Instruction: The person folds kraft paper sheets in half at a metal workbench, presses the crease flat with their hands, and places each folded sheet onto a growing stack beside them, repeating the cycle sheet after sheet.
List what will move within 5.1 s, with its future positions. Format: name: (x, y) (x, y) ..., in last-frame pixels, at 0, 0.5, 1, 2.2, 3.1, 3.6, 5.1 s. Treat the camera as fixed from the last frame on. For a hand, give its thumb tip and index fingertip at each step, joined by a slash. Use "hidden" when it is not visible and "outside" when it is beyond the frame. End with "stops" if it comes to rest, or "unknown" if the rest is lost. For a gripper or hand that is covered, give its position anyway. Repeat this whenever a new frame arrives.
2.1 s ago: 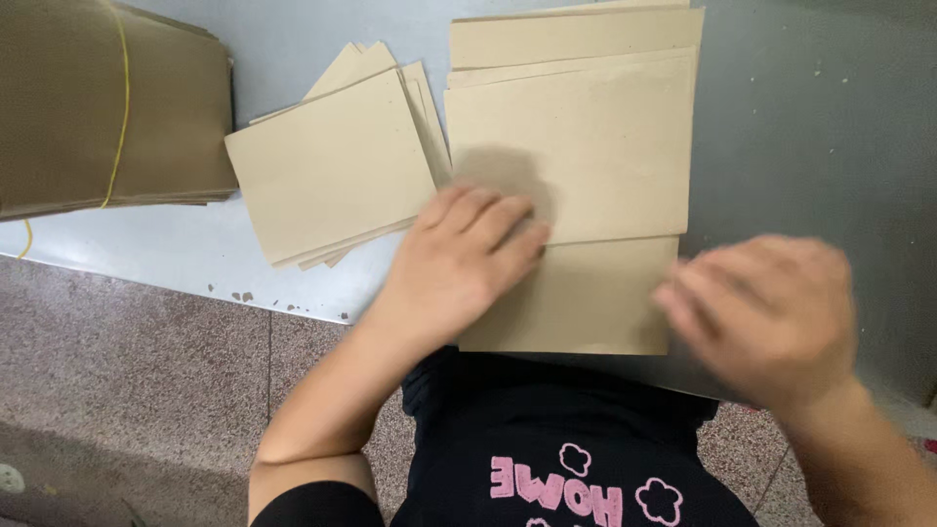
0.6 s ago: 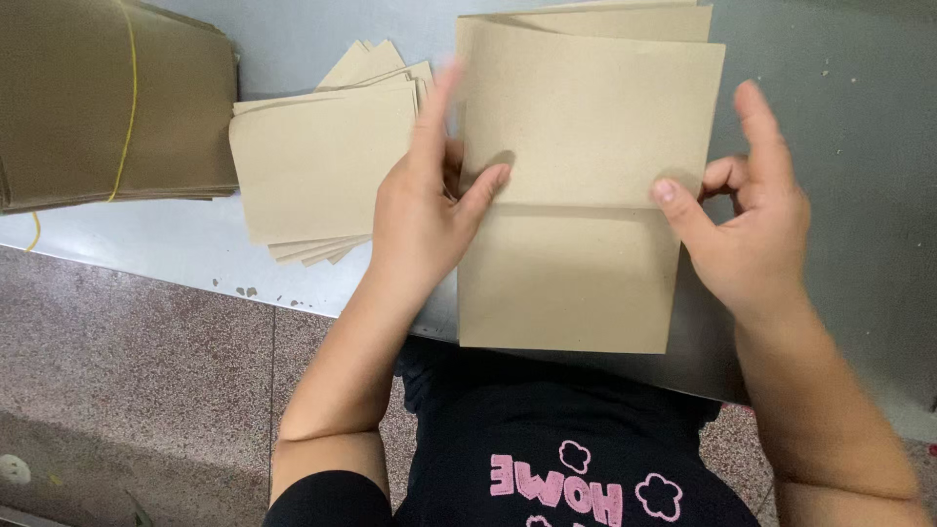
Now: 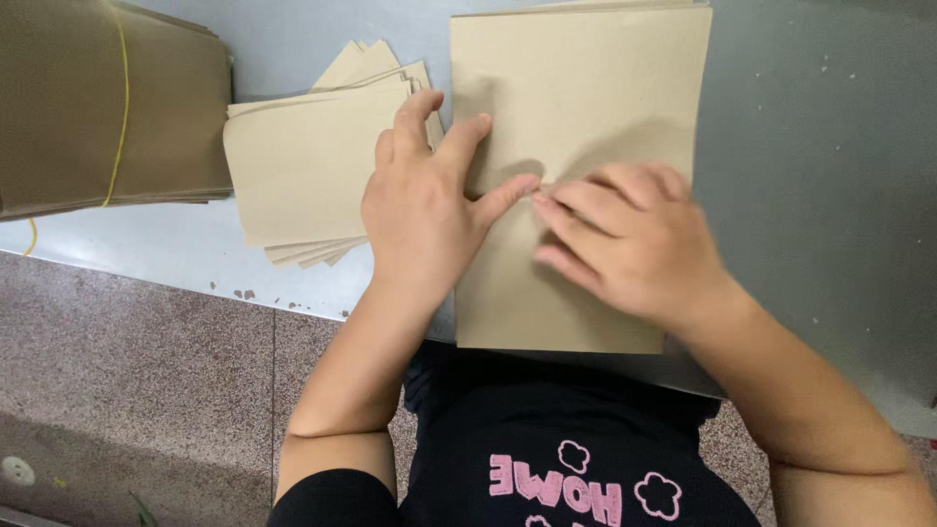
kraft paper sheet: (577, 105) (577, 111) (366, 121) (325, 172) stops
kraft paper sheet: (534, 293) (534, 293) (534, 293) (575, 173) (574, 175) (586, 114) (547, 107)
left hand: (523, 182)/(479, 126) (514, 212)/(528, 167) (319, 205)/(334, 188) (506, 348)/(519, 320) (470, 314)/(501, 279) (485, 169)/(438, 90) (482, 214)/(533, 160)
right hand: (552, 247)/(556, 207) (656, 295)/(688, 236) (592, 364)/(581, 324) (607, 350)/(601, 334) (606, 367)/(596, 327) (682, 184)/(727, 94) (593, 356)/(581, 308)

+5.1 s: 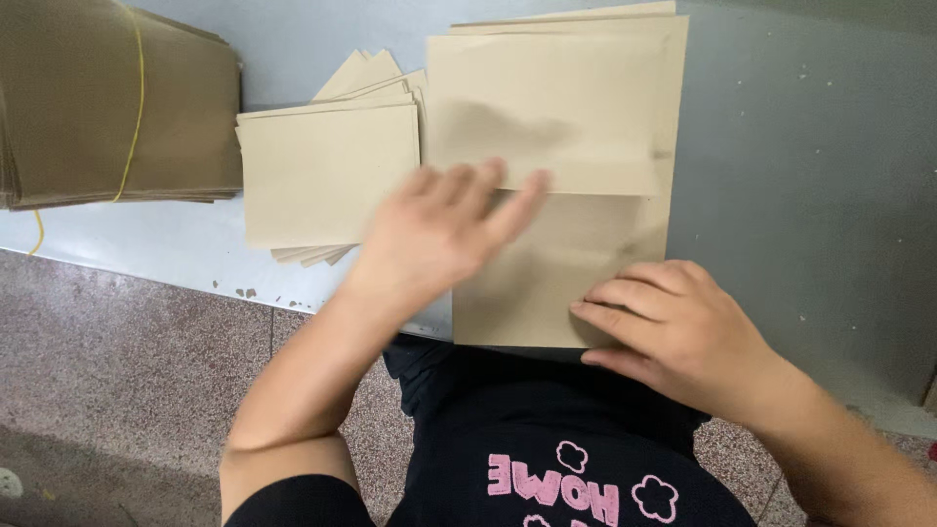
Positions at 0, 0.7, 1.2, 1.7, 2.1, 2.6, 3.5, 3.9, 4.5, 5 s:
kraft paper sheet: (542, 114) (336, 180) (336, 180) (336, 180) (336, 180) (336, 180) (336, 180) (336, 180) hidden hidden
kraft paper sheet: (549, 263) (549, 263) (565, 180) (565, 188) (564, 116) (565, 108) (565, 109) (353, 134) (319, 166) (319, 166)
kraft paper sheet: hidden hidden hidden (546, 318) (546, 318) (546, 318) (546, 318) (546, 318) (566, 179) (564, 175)
left hand: (479, 219)/(529, 166) (494, 370)/(514, 316) (502, 346)/(518, 320) (458, 243)/(473, 224) (472, 164)/(451, 109) (499, 175)/(468, 139) (511, 216)/(545, 173) (323, 219)/(340, 200) (523, 361)/(513, 332) (485, 326)/(496, 298)
right hand: (589, 359)/(576, 312) (604, 362)/(582, 316) (607, 357)/(579, 316) (657, 291)/(654, 245) (658, 158)/(739, 73) (526, 270)/(523, 212) (614, 326)/(618, 291) (588, 362)/(573, 320) (591, 345)/(585, 323) (609, 330)/(608, 317)

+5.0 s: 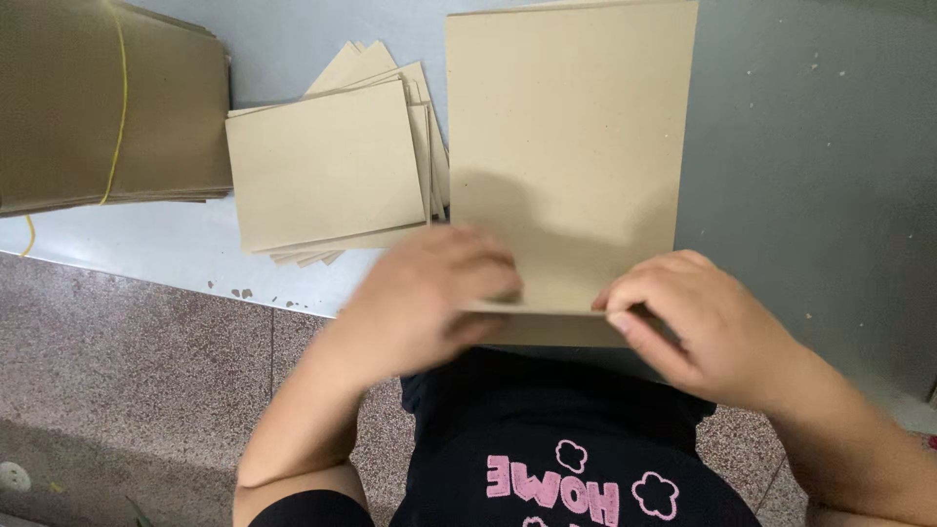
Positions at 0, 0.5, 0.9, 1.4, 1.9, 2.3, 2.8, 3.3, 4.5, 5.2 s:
kraft paper sheet: (565, 168) (568, 104) (569, 109) (569, 110) (546, 112) (324, 164) stops
kraft paper sheet: (556, 332) (556, 332) (556, 332) (556, 332) (556, 332) (556, 332) (573, 171) (573, 171) (570, 170) (573, 105)
left hand: (485, 322)/(497, 295) (482, 166)/(443, 90) (489, 158)/(476, 126) (487, 198)/(453, 134) (466, 229)/(503, 187) (311, 244)/(318, 225) (510, 359)/(502, 324) (498, 356)/(499, 324) (500, 331)/(497, 311) (484, 145)/(465, 87)
right hand: (611, 325)/(610, 313) (649, 176)/(726, 79) (653, 186)/(654, 153) (610, 247)/(624, 203) (587, 352)/(581, 315) (588, 347)/(580, 322) (592, 350)/(585, 324) (596, 360)/(588, 326) (605, 338)/(599, 324) (655, 140)/(748, 49)

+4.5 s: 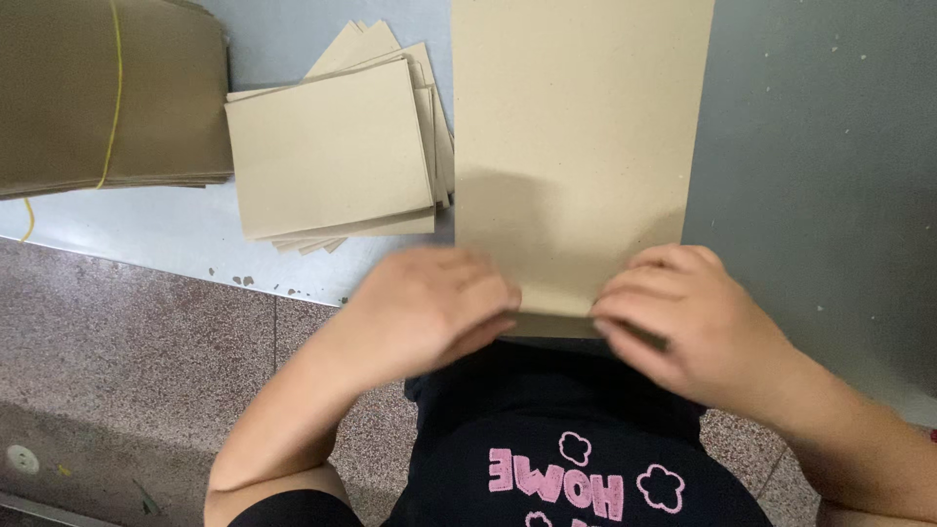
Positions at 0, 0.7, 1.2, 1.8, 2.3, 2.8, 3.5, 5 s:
kraft paper sheet: (577, 158) (581, 90) (579, 89) (553, 80) (317, 154) stops
kraft paper sheet: (553, 328) (553, 328) (553, 328) (553, 328) (553, 328) (579, 156) (576, 107) (566, 90)
left hand: (503, 322)/(501, 302) (489, 132)/(470, 72) (511, 182)/(474, 96) (487, 186)/(519, 133) (321, 238)/(333, 203) (510, 324)/(508, 310) (488, 169)/(419, 63) (481, 196)/(500, 160)
right hand: (608, 330)/(603, 315) (664, 129)/(764, 33) (549, 231)/(558, 182) (587, 345)/(578, 300) (598, 356)/(580, 302) (603, 337)/(597, 311) (666, 159)/(735, 73) (583, 346)/(577, 311)

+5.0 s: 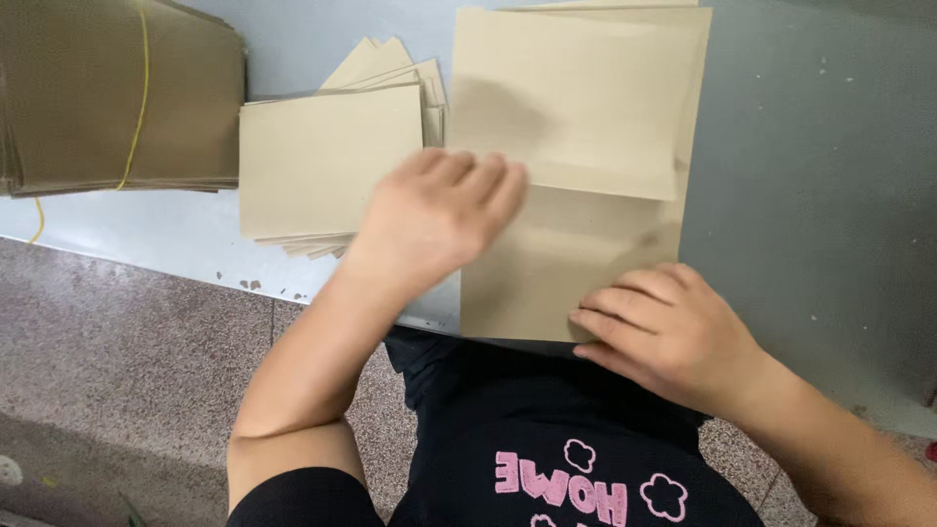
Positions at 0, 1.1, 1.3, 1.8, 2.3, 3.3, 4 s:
kraft paper sheet: (568, 105) (324, 156) (324, 156) (324, 156) (324, 156) hidden hidden
kraft paper sheet: (556, 263) (603, 111) (586, 109) (585, 104) (580, 105) (329, 151) (329, 151)
kraft paper sheet: hidden (567, 275) (567, 275) (567, 275) (567, 275) (582, 166) (583, 107)
left hand: (483, 207)/(502, 172) (499, 174)/(464, 145) (495, 158)/(458, 81) (523, 186)/(480, 124) (497, 200)/(510, 166) (444, 310)/(437, 231) (491, 164)/(458, 94)
right hand: (582, 355)/(577, 320) (691, 207)/(706, 143) (675, 165)/(726, 102) (574, 204)/(572, 196) (681, 239)/(698, 215) (605, 343)/(612, 334) (679, 171)/(734, 99)

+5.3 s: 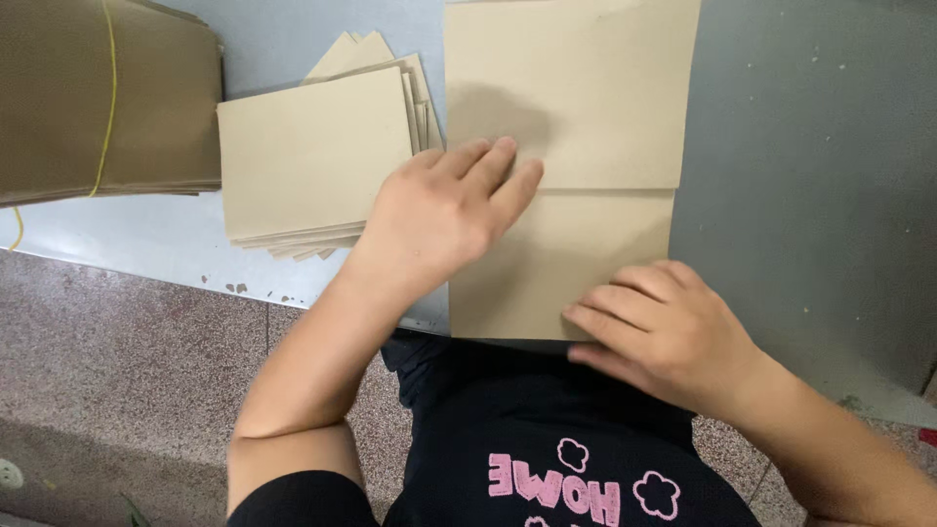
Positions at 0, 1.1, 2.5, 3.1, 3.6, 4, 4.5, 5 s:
kraft paper sheet: (568, 97) (317, 148) (317, 148) hidden hidden hidden hidden hidden
kraft paper sheet: (549, 261) (572, 163) (565, 100) (316, 145) stops
kraft paper sheet: hidden (535, 318) (535, 318) (535, 318) (566, 168) stops
left hand: (498, 200)/(529, 156) (464, 237)/(483, 211) (492, 206)/(534, 160) (291, 212)/(297, 195) (506, 347)/(503, 320) (493, 322)/(493, 310) (499, 339)/(494, 316) (501, 327)/(486, 308)
right hand: (580, 353)/(575, 314) (654, 340)/(652, 260) (612, 309)/(615, 264) (577, 346)/(563, 315) (578, 350)/(575, 319) (575, 336)/(581, 310) (583, 349)/(584, 312) (587, 334)/(583, 305)

